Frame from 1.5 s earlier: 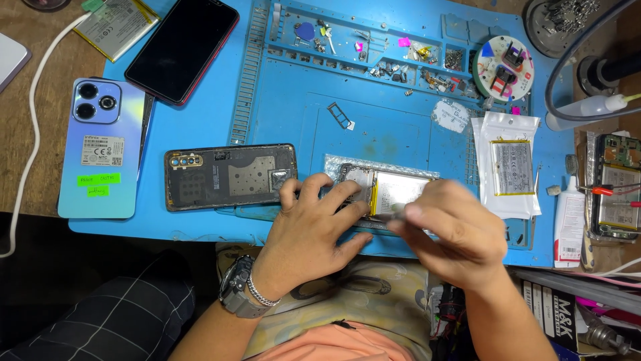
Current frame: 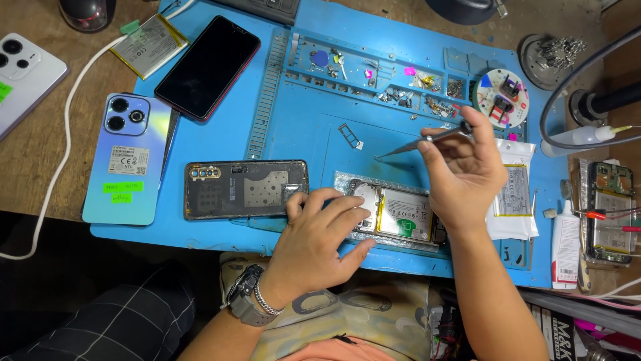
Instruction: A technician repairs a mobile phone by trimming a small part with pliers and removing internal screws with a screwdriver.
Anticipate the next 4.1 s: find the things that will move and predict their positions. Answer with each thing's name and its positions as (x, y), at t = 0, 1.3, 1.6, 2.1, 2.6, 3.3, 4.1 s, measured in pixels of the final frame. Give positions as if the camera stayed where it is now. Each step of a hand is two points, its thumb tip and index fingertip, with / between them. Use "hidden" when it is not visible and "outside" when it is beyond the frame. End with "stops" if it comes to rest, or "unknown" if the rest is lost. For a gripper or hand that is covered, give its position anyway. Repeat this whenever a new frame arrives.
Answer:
dark grey precision screwdriver: (426, 141) (413, 212) (405, 223) (424, 195) (418, 192) (412, 201) (409, 198)
left hand: (371, 243)/(366, 217) (360, 224)/(358, 223) (360, 224)/(359, 225) (359, 222)/(359, 220) (362, 225)/(357, 228) (356, 220)/(358, 221) (361, 222)/(354, 226)
right hand: (422, 145)/(463, 110) (412, 226)/(457, 186) (405, 236)/(443, 208) (420, 209)/(455, 174) (420, 202)/(446, 167) (417, 202)/(436, 183) (405, 208)/(426, 179)

